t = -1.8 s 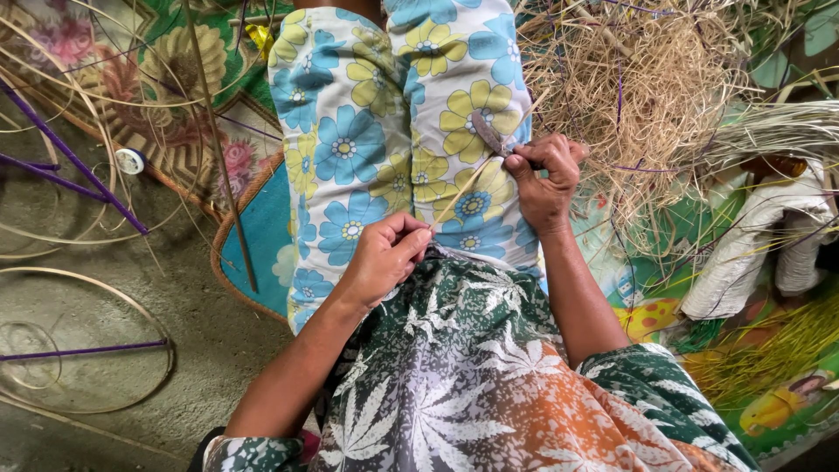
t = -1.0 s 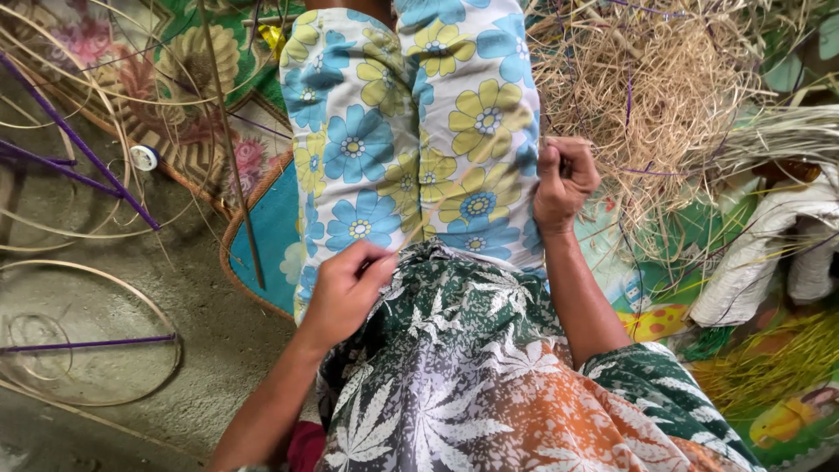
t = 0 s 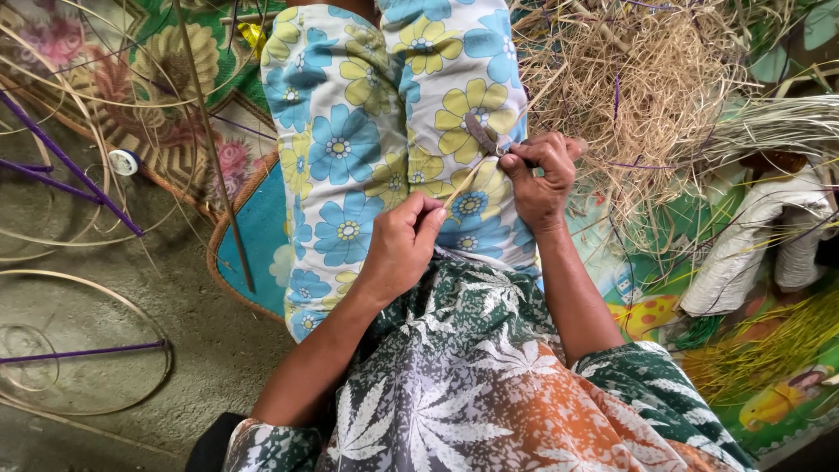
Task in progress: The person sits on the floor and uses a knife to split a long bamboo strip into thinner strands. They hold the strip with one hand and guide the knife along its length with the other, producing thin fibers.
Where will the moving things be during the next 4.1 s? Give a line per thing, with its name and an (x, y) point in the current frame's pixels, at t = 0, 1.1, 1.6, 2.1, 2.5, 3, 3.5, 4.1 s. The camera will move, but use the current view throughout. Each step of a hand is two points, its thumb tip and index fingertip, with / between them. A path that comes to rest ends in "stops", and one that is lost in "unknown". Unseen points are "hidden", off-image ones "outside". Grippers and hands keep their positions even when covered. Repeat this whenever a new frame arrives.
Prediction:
curved knife with dark handle: (503, 152) (497, 154) (498, 151) (507, 147) (595, 120) (606, 153) (495, 138) (494, 147)
long thin bamboo strip: (456, 193) (380, 247) (370, 265) (333, 299) (342, 250) (358, 157) (478, 144) (523, 101)
left hand: (441, 211)/(444, 213) (463, 168)/(465, 170) (423, 213)/(428, 212) (375, 269)/(378, 268) (183, 251)/(186, 263) (361, 167)/(358, 165) (397, 217)/(396, 193) (391, 201)/(393, 205)
right hand: (499, 155)/(511, 151) (493, 157)/(506, 151) (493, 155)/(505, 149) (506, 149)/(516, 152) (616, 109)/(594, 118) (605, 128)/(602, 127) (491, 143)/(506, 141) (488, 149)/(501, 150)

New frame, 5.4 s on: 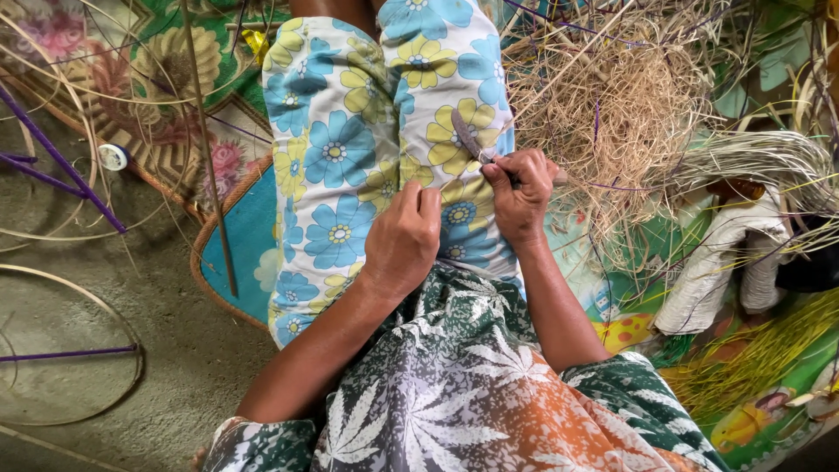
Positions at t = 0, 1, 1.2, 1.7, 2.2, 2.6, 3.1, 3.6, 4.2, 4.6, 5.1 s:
curved knife with dark handle: (488, 160) (487, 162) (490, 160) (492, 157) (504, 148) (505, 147) (529, 161) (500, 163) (491, 157) stops
long thin bamboo strip: (505, 128) (499, 137) (485, 154) (453, 189) (415, 230) (351, 292) (302, 308) (527, 120) (510, 128) (495, 142) (459, 184)
left hand: (430, 200)/(429, 201) (410, 222)/(415, 221) (401, 238)/(403, 240) (355, 292)/(356, 289) (283, 369)/(278, 366) (208, 428)/(212, 423) (263, 437)/(255, 404) (475, 169)/(470, 171) (448, 189)/(446, 193) (429, 207)/(428, 211) (368, 273)/(370, 276)
right hand: (484, 166)/(496, 166) (486, 166)/(497, 165) (487, 166)/(498, 165) (491, 164)/(500, 171) (503, 152)/(511, 164) (507, 148)/(515, 158) (541, 138)/(543, 149) (502, 163)/(513, 165) (491, 162)/(503, 159) stops

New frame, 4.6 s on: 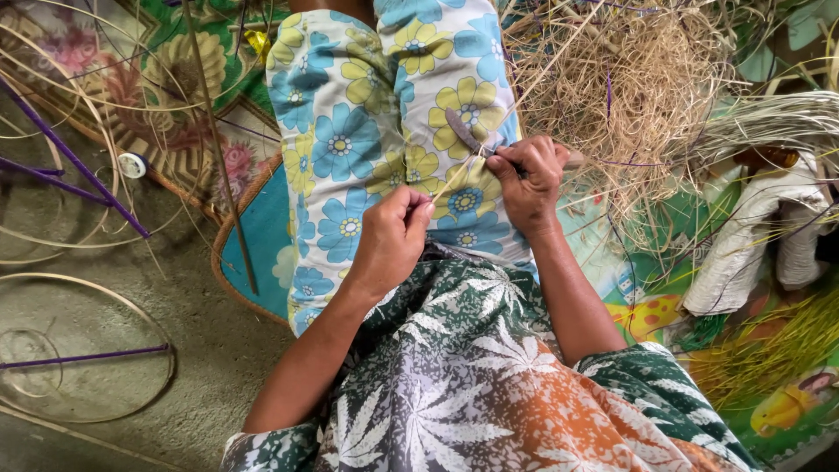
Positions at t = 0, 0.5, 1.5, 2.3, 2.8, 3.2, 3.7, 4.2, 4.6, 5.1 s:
curved knife with dark handle: (485, 153) (491, 151) (491, 152) (499, 152) (505, 150) (575, 121) (545, 151) (570, 153) (577, 131) (472, 192)
long thin bamboo strip: (492, 136) (457, 181) (444, 198) (385, 274) (362, 301) (358, 323) (373, 321) (352, 264) (400, 231) (438, 208)
left hand: (427, 206)/(427, 211) (371, 275)/(373, 279) (472, 166)/(467, 171) (424, 244)/(421, 248) (373, 304)/(372, 305) (360, 334)/(362, 330) (379, 326)/(381, 328) (361, 264)/(356, 264) (405, 222)/(406, 226) (427, 224)/(430, 229)
right hand: (486, 159)/(499, 155) (491, 156)/(503, 156) (491, 153)/(504, 152) (498, 156)/(508, 154) (504, 151)/(512, 153) (582, 123)/(566, 133) (511, 162)/(514, 153) (530, 157)/(538, 162) (601, 122)/(562, 126) (474, 206)/(463, 166)

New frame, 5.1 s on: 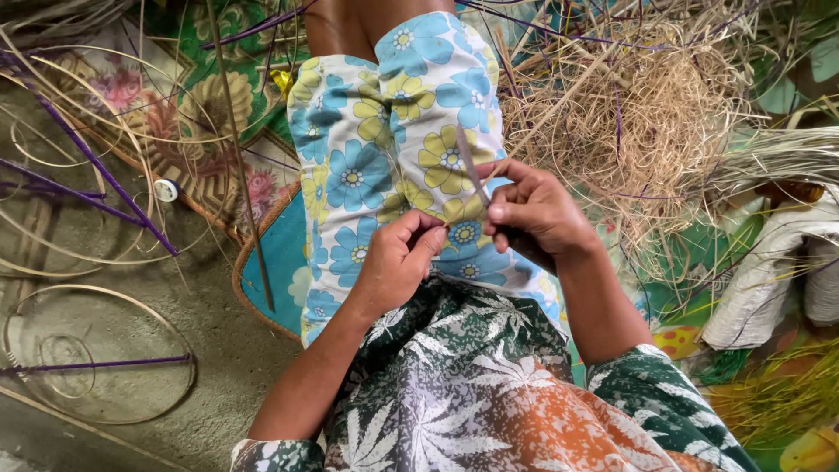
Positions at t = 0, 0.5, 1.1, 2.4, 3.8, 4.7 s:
curved knife with dark handle: (486, 202) (464, 218) (498, 205) (629, 137) (535, 182) (474, 194)
long thin bamboo strip: (452, 216) (453, 223) (435, 254) (388, 273) (400, 260) (434, 210)
left hand: (441, 232)/(444, 237) (448, 224)/(447, 235) (434, 255)/(433, 265) (370, 297)/(373, 297) (409, 251)/(416, 251) (436, 214)/(435, 220)
right hand: (487, 215)/(478, 176) (464, 228)/(464, 211) (501, 215)/(499, 200) (610, 143)/(626, 139) (538, 194)/(538, 180) (477, 206)/(477, 183)

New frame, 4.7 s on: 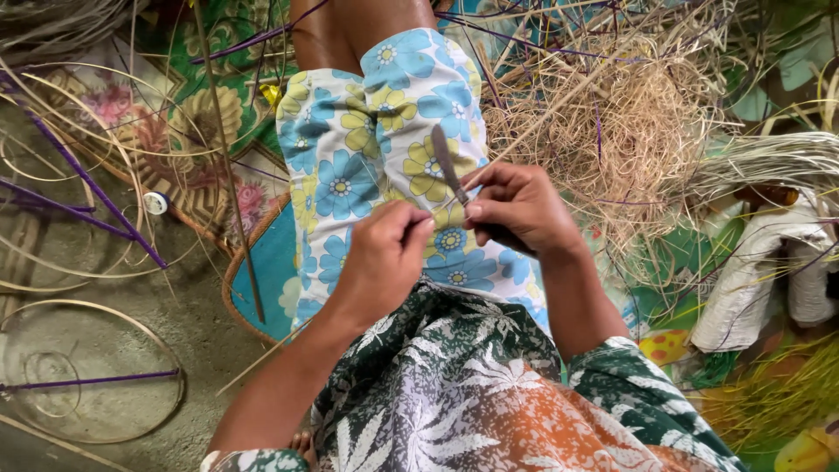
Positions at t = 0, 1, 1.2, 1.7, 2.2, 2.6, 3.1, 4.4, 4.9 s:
curved knife with dark handle: (465, 201) (501, 193) (506, 191) (581, 146) (595, 151) (493, 156) (563, 150) (550, 185) (575, 169)
long thin bamboo strip: (426, 216) (385, 276) (378, 280) (353, 297) (367, 241) (381, 188) (512, 183) (557, 182) (523, 210)
left hand: (428, 219)/(428, 225) (414, 263)/(412, 267) (409, 270)/(406, 274) (363, 302)/(362, 296) unknown
right hand: (468, 212)/(468, 189) (501, 202)/(504, 194) (506, 201)/(508, 192) (573, 155)/(581, 149) (594, 138)/(601, 134) (493, 164)/(482, 136) (558, 160)/(552, 146) (550, 199)/(554, 184) (577, 180)/(583, 165)

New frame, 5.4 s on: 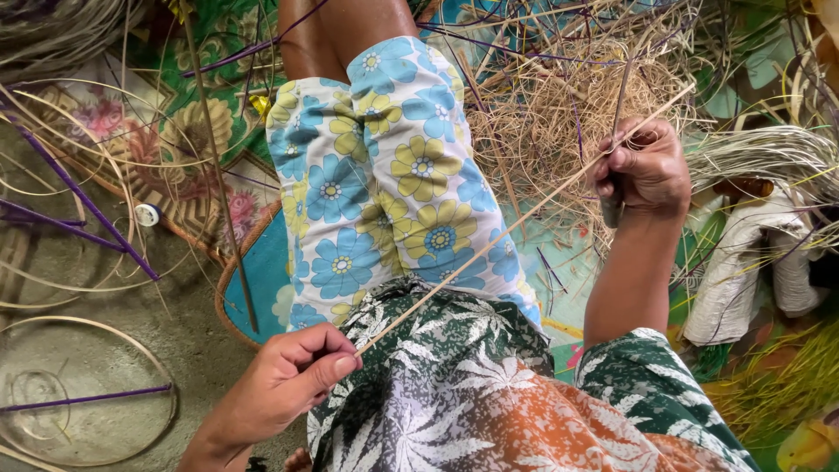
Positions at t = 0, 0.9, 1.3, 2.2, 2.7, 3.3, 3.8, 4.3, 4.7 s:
curved knife with dark handle: (613, 147) (681, 146) (615, 129) (495, 200) (572, 153) (563, 143) (468, 203) (494, 182) (502, 180)
long thin bamboo strip: (478, 256) (472, 226) (465, 240) (472, 220) (456, 258) (429, 233) (449, 221) (444, 241) (431, 263)
left hand: (350, 360)/(348, 373) (327, 357)/(333, 367) (359, 329)/(363, 343) (447, 243)/(452, 249) (419, 286)/(425, 293) (394, 270)/(404, 278) (445, 226)/(454, 229) (440, 246)/(448, 251) (426, 269)/(434, 275)
right hand: (610, 157)/(618, 142) (699, 103)/(700, 105) (613, 126)/(615, 116) (498, 213)/(495, 196) (569, 167)/(573, 150) (562, 153)/(566, 137) (476, 215)/(474, 201) (501, 197)/(497, 185) (508, 193)/(507, 181)

